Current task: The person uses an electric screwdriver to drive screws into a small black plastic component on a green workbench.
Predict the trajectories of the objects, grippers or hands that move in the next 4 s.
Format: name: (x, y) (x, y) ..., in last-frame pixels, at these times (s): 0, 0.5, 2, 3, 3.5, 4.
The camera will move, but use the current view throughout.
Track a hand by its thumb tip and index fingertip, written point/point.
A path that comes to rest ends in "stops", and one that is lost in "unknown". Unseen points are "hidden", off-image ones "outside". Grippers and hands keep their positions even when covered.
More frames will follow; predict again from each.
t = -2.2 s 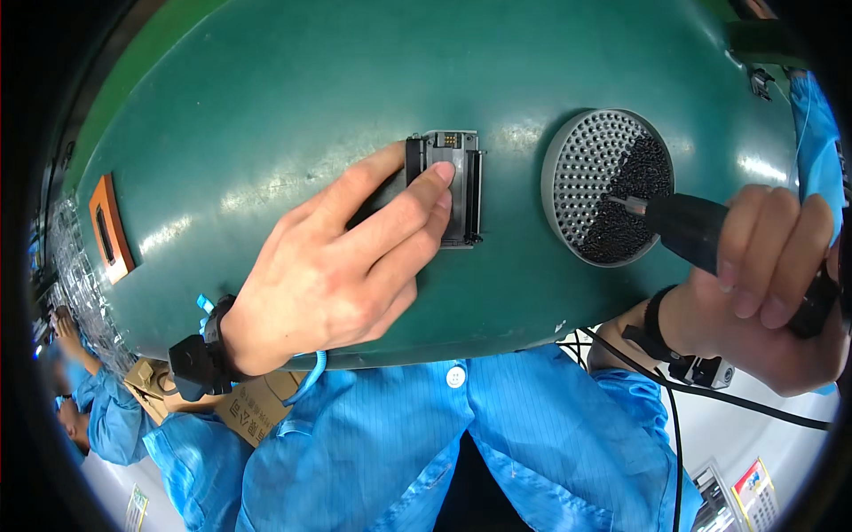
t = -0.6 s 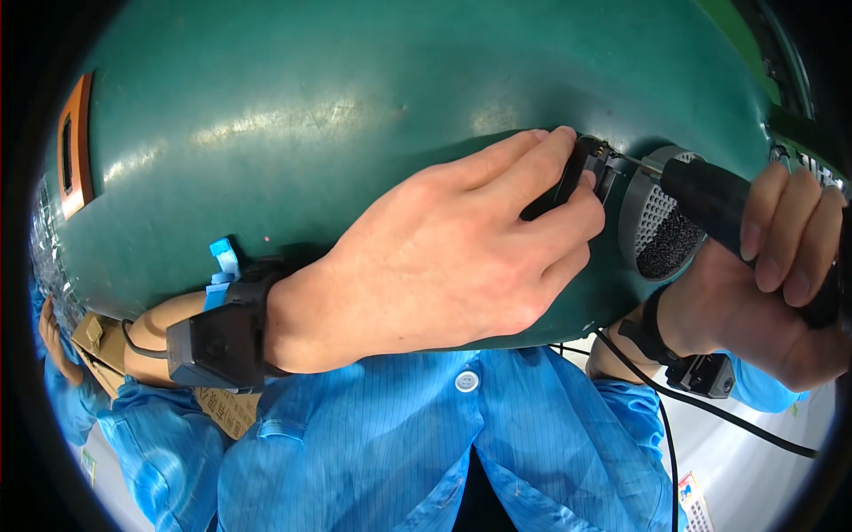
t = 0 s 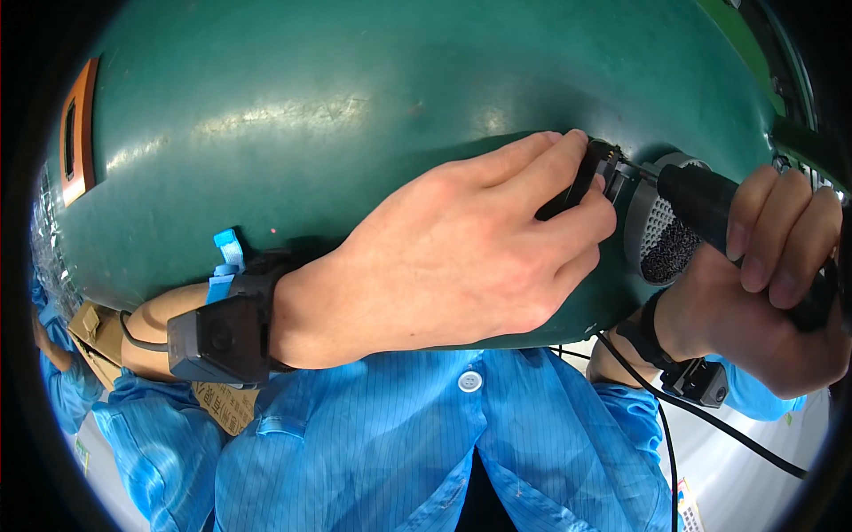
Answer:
black electric screwdriver: (716, 213) (729, 207) (718, 249) (670, 241) (768, 281) (731, 256)
small black plastic component: (595, 176) (591, 180) (583, 99) (568, 92) (586, 132) (584, 133)
left hand: (532, 244)/(547, 225) (523, 226)/(556, 201) (541, 211)/(547, 190) (535, 205)/(534, 189) (555, 183)/(578, 152) (534, 154)/(565, 128)
right hand: (844, 285)/(818, 250) (837, 277)/(814, 251) (836, 344)/(812, 321) (829, 372)/(803, 339) unknown

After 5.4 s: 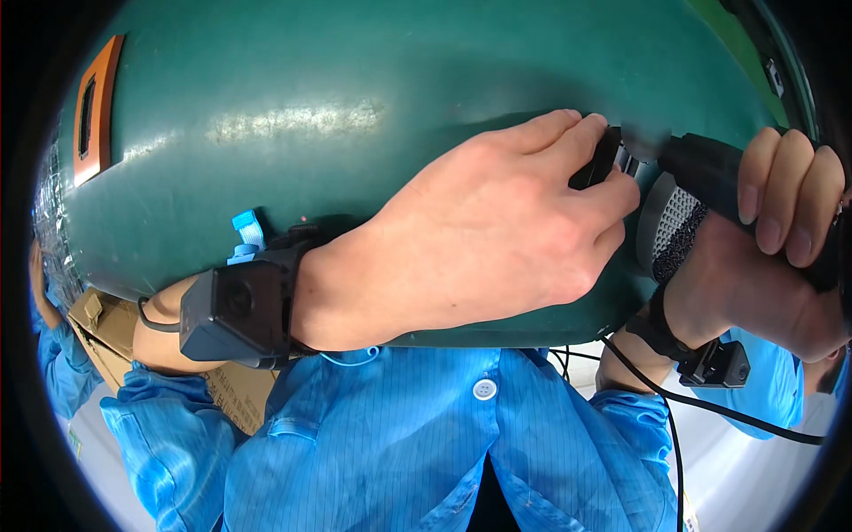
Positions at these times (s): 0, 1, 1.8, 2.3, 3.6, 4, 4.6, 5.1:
black electric screwdriver: (726, 180) (774, 283) (748, 261) (763, 251) (682, 205) (817, 337) (789, 260) (783, 239)
small black plastic component: (615, 160) (617, 141) (625, 142) (616, 131) (613, 119) (612, 142) outside hidden
left hand: (559, 233)/(567, 210) (556, 201)/(602, 164) (571, 192)/(608, 153) (582, 172)/(606, 148) (560, 178)/(574, 149) (575, 202)/(588, 171) unknown

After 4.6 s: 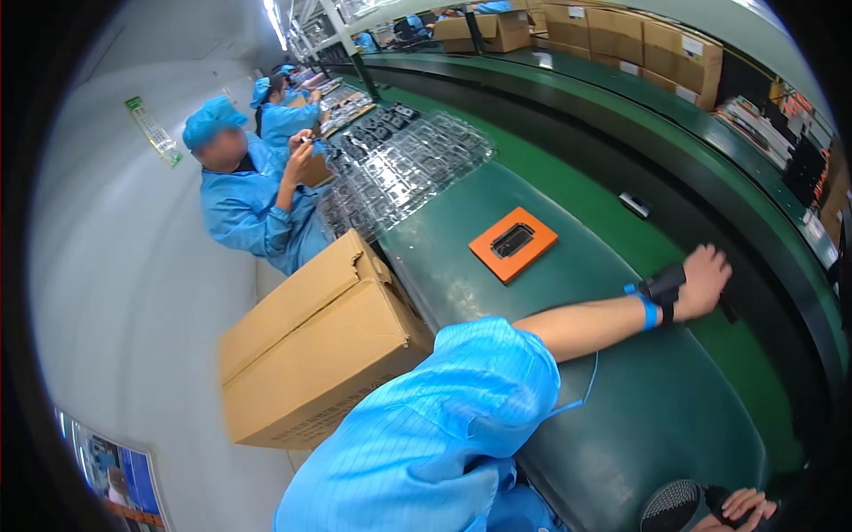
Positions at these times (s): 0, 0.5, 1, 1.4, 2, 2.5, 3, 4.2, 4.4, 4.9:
black electric screwdriver: (722, 503) (719, 492) (712, 525) outside (695, 525) (692, 518) (697, 507) (690, 470) (690, 470) (693, 518)
small black plastic component: (634, 205) (653, 288) (659, 389) (650, 467) (649, 469) (652, 467) (655, 461) (658, 445) (659, 447) (662, 451)
left hand: (715, 288)/(720, 272) (637, 216)/(638, 212) (650, 230)/(650, 223) (617, 461)/(637, 461) (602, 475)/(638, 465) (603, 476)/(640, 465) (605, 472)/(637, 465) (619, 476)/(629, 468) (621, 476)/(629, 469) (614, 464)/(648, 454)

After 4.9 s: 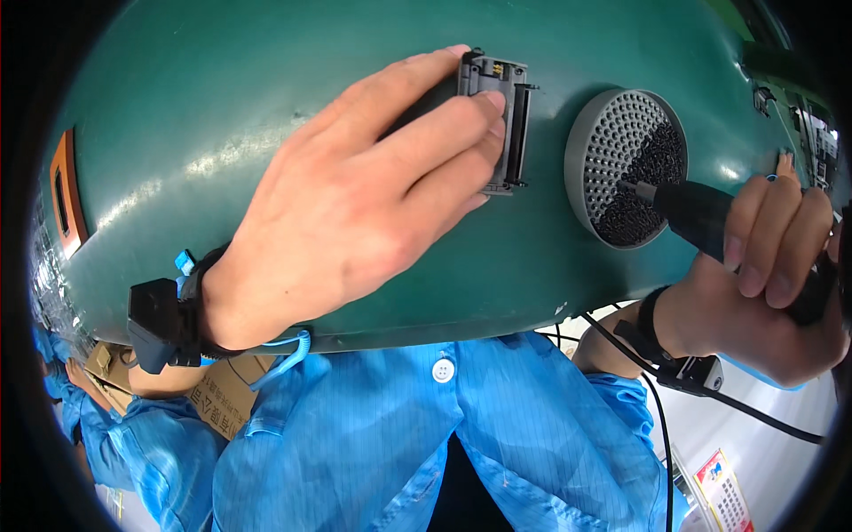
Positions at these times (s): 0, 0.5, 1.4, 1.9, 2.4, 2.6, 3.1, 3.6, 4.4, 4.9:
black electric screwdriver: (712, 223) (702, 212) (661, 198) (611, 216) (673, 201) (718, 234) (686, 218) (746, 208) (654, 152) (658, 152)
small black plastic component: (498, 124) (494, 116) (467, 69) (472, 75) (483, 115) (486, 116) (496, 108) (519, 152) (523, 136) (527, 138)
left hand: (435, 201)/(478, 136) (434, 196)/(475, 128) (446, 176)/(444, 163) (449, 160)/(432, 156) (453, 181)/(448, 163) (451, 180)/(457, 145) (459, 157)/(483, 113) (445, 222)/(483, 175) (469, 223)/(469, 203) (478, 224)/(478, 204)
right hand: (843, 288)/(825, 256) (834, 262)/(809, 226) unknown

